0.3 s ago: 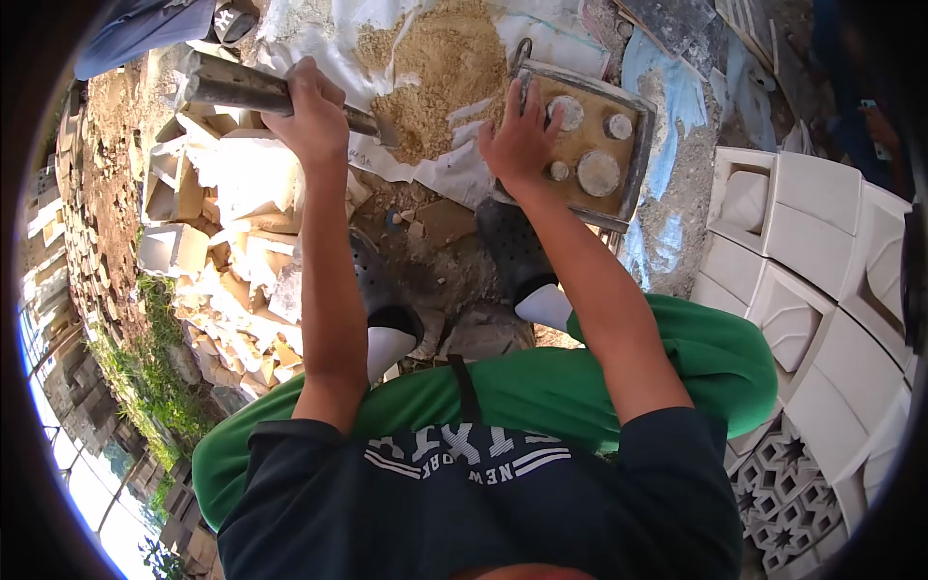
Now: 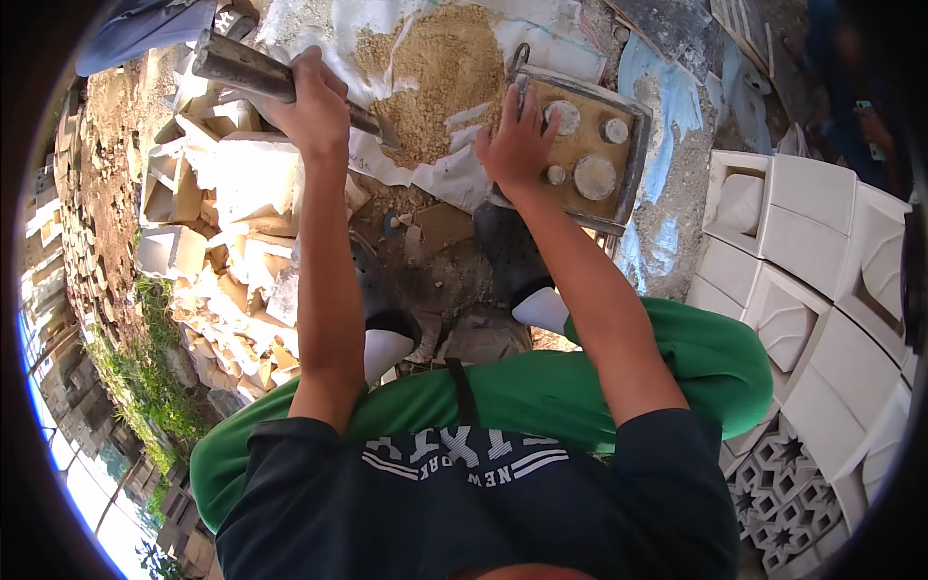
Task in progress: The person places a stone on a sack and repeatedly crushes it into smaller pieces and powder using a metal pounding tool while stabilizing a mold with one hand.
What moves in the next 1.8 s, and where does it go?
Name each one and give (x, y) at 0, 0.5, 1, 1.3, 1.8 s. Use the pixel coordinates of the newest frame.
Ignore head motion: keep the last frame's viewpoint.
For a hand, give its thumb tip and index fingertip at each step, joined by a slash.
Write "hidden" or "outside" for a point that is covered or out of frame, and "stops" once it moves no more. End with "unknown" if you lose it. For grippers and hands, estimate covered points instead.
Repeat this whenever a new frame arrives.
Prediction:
metal pounding tool: (287, 86) (290, 63) (337, 88) (300, 107) (338, 105)
left hand: (315, 54)/(322, 86) (320, 30)/(327, 64) (352, 62)/(361, 89) (318, 75)/(327, 108) (354, 79)/(359, 110)

